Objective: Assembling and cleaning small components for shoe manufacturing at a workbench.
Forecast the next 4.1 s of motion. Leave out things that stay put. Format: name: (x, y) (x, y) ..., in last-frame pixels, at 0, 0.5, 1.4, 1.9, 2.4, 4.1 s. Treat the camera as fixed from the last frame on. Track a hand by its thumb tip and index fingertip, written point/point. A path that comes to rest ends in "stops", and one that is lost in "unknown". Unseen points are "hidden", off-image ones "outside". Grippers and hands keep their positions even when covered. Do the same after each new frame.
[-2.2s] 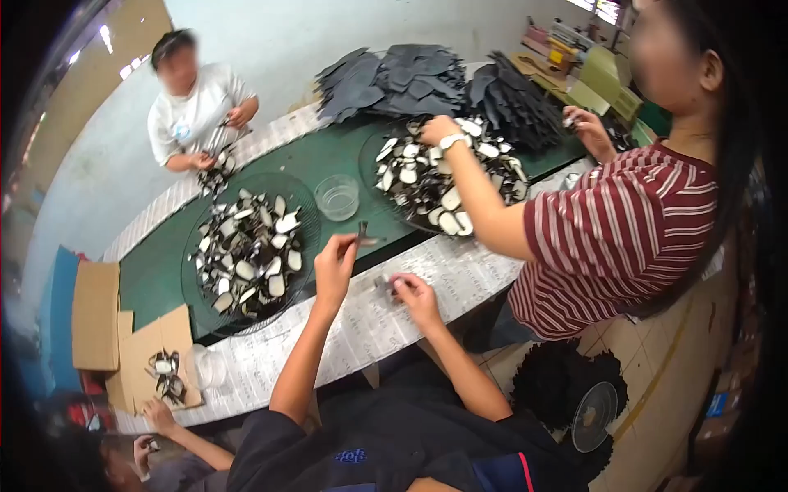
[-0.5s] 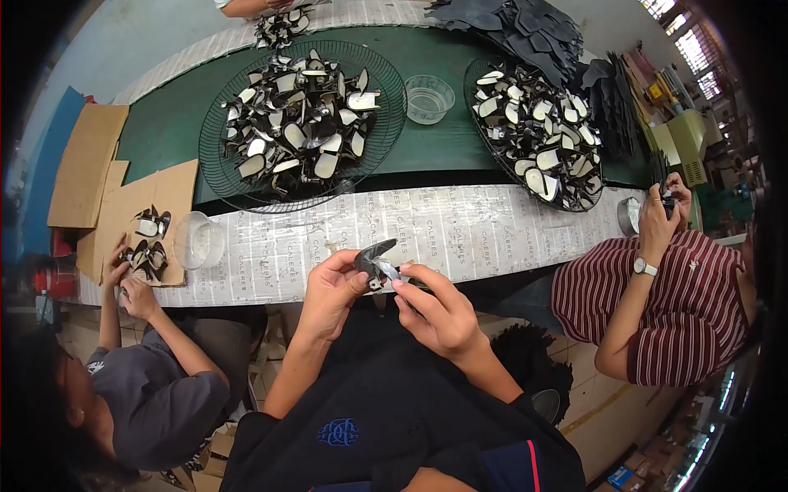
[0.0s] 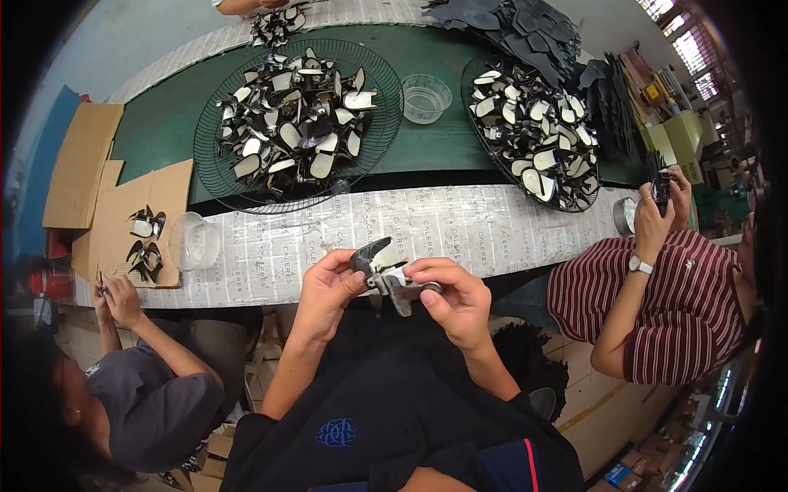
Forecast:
metal clip with cleaning pad: (405, 289) (406, 266) (423, 269) (402, 268) (405, 267) (438, 210)
black and white shoe component: (372, 263) (376, 264) (378, 260) (373, 259) (376, 258) (348, 281)
left hand: (364, 274)/(363, 257) (370, 278)/(367, 261) (359, 270)/(366, 258) (360, 269)/(363, 261) (360, 266)/(364, 261) (346, 277)/(362, 260)
right hand: (421, 295)/(416, 275) (414, 286)/(407, 265) (434, 278)/(438, 254) (410, 285)/(412, 262) (414, 282)/(414, 261) (453, 214)/(448, 205)

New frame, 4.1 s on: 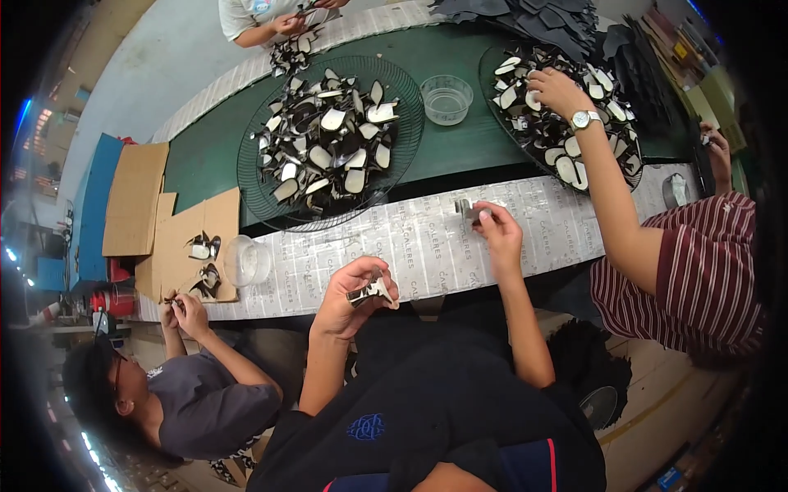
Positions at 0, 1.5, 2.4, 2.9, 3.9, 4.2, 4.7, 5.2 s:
metal clip with cleaning pad: (469, 212) (482, 219) (473, 210) (476, 212) (465, 248) (431, 282) (419, 288) (439, 278)
black and white shoe component: (372, 292) (372, 339) hidden hidden hidden hidden hidden hidden
black and white shoe component: hidden hidden (523, 106) (456, 147) (402, 258) (401, 268) (404, 274) (410, 274)
left hand: (369, 288)/(386, 270) (371, 344)/(392, 308) (520, 124)/(523, 113) (460, 157)/(457, 135) (402, 274)/(389, 244) (399, 281)/(394, 252) (396, 283)/(402, 256) (397, 284)/(402, 260)
right hand: (485, 214)/(479, 205) (501, 217)/(494, 206) (486, 213)/(482, 204) (487, 214)/(482, 206) (479, 252)/(477, 234) (445, 294)/(442, 278) (427, 307)/(420, 291) (453, 292)/(449, 272)

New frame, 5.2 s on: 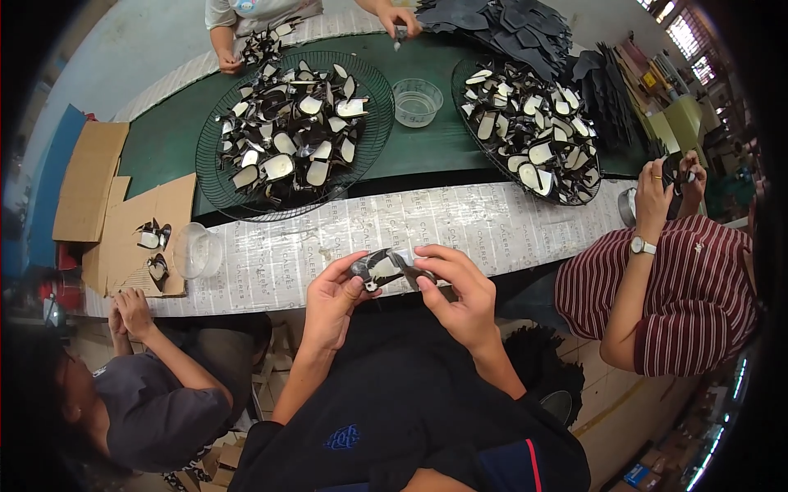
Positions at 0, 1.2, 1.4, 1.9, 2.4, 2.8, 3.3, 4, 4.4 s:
metal clip with cleaning pad: (410, 268) (413, 269) (397, 276) (413, 267) (393, 284) (398, 272) (400, 266) (401, 271) (414, 262)
right hand: (423, 284)/(421, 262) (423, 280)/(424, 259) (405, 288)/(403, 268) (420, 280)/(418, 262) (401, 291)/(401, 269) (409, 282)/(409, 264) (408, 278)/(404, 259) (412, 277)/(410, 259) (436, 249)/(424, 238)

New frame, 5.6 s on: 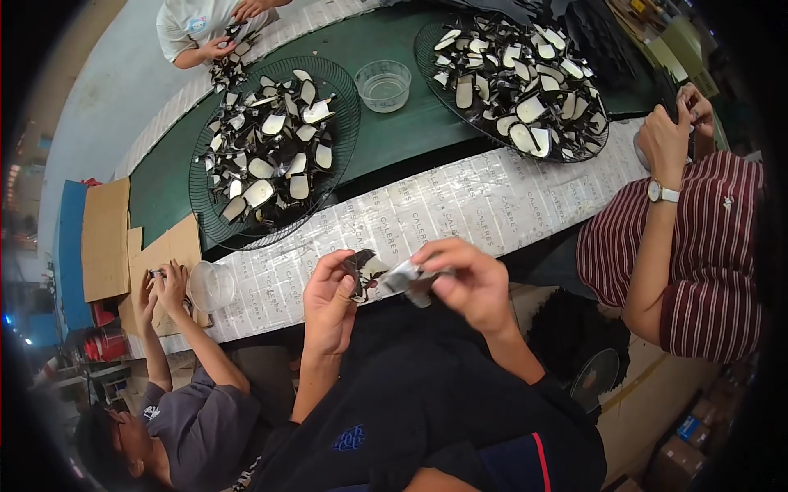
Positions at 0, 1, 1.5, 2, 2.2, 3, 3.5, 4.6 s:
metal clip with cleaning pad: (410, 280) (430, 236) (426, 188) (429, 193) (421, 194) (424, 194) (437, 185) (385, 268)
black and white shoe component: (363, 274) (362, 303) (334, 373) hidden hidden hidden hidden hidden
black and white shoe component: hidden hidden hidden hidden hidden (412, 113) (368, 241) (340, 275)
left hand: (350, 278)/(350, 251) (347, 311)/(347, 279) (316, 371)/(329, 333) (221, 199)/(211, 185) (353, 166)/(351, 152) (413, 119)/(408, 110) (370, 258)/(367, 244) (332, 293)/(330, 268)
right hand: (441, 278)/(432, 259) (450, 235)/(441, 221) (441, 189)/(435, 181) (441, 193)/(436, 186) (434, 194)/(428, 187) (438, 187)/(431, 180) (452, 180)/(444, 174) (406, 273)/(399, 255)

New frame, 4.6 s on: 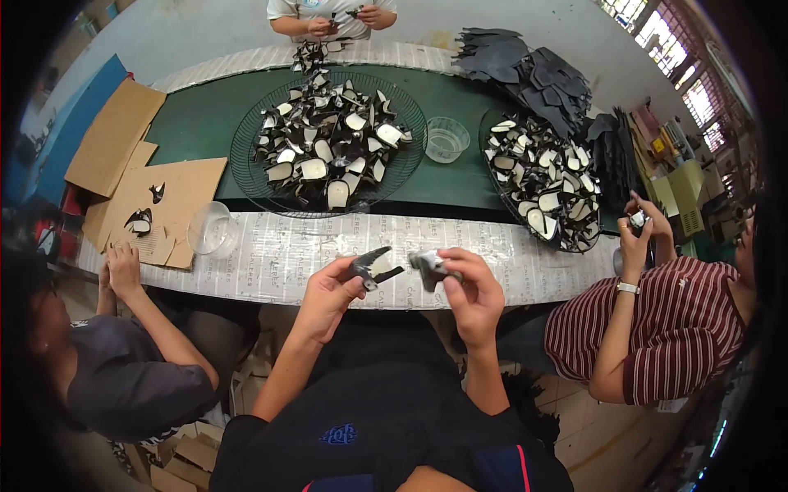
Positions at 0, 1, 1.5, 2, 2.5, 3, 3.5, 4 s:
metal clip with cleaning pad: (430, 268) (409, 304) (401, 288) (425, 282) (403, 293) (404, 289) (424, 280) (423, 287)
black and white shoe component: (373, 267) (379, 284) (385, 284) (388, 282) (378, 279) (377, 279) (387, 279) (387, 281)
left hand: (361, 279)/(365, 258) (373, 290)/(376, 270) (379, 296)/(382, 275) (373, 294)/(378, 277) (369, 288)/(372, 277) (367, 284)/(372, 277) (373, 287)/(375, 276) (376, 289)/(380, 276)
right hand: (444, 279)/(447, 261) (427, 306)/(422, 288) (415, 303)/(414, 284) (433, 292)/(436, 275) (410, 302)/(413, 283) (417, 298)/(422, 281) (430, 294)/(436, 276) (434, 298)/(439, 281)

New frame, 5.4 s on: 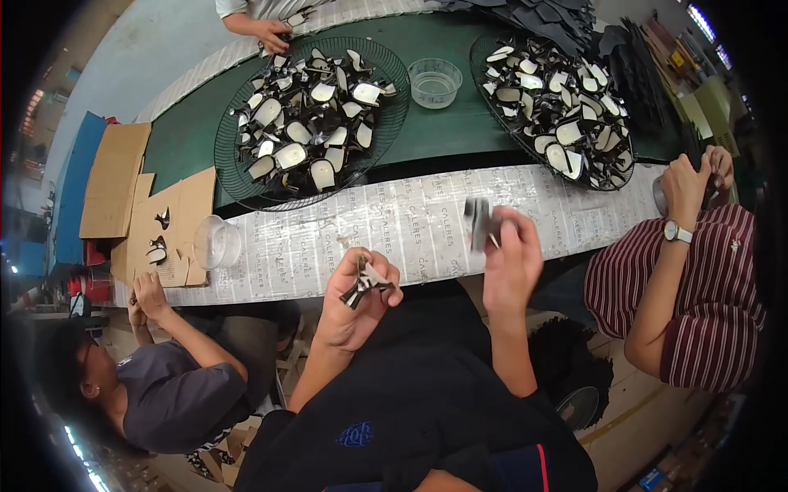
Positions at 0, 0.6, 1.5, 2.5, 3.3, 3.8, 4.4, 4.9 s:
metal clip with cleaning pad: (481, 225) (396, 323) (454, 202) (462, 200) (467, 182) (468, 188) (463, 216) (452, 213)
black and white shoe component: (366, 283) (384, 278) (377, 246) hidden hidden hidden hidden hidden
black and white shoe component: hidden hidden hidden (555, 125) (410, 185) (424, 178) (446, 187) (449, 198)
left hand: (373, 291)/(368, 260) (373, 289)/(375, 255) (364, 252)/(367, 234) (551, 127)/(542, 115) (411, 190)/(406, 177) (415, 186)/(418, 169) (437, 198)/(446, 179) (439, 206)/(450, 188)
right hand: (508, 225)/(503, 213) (414, 346)/(406, 331) (473, 199)/(467, 194) (457, 195)/(452, 190) (480, 184)/(474, 176) (484, 190)/(478, 181) (472, 225)/(476, 208) (456, 227)/(455, 211)

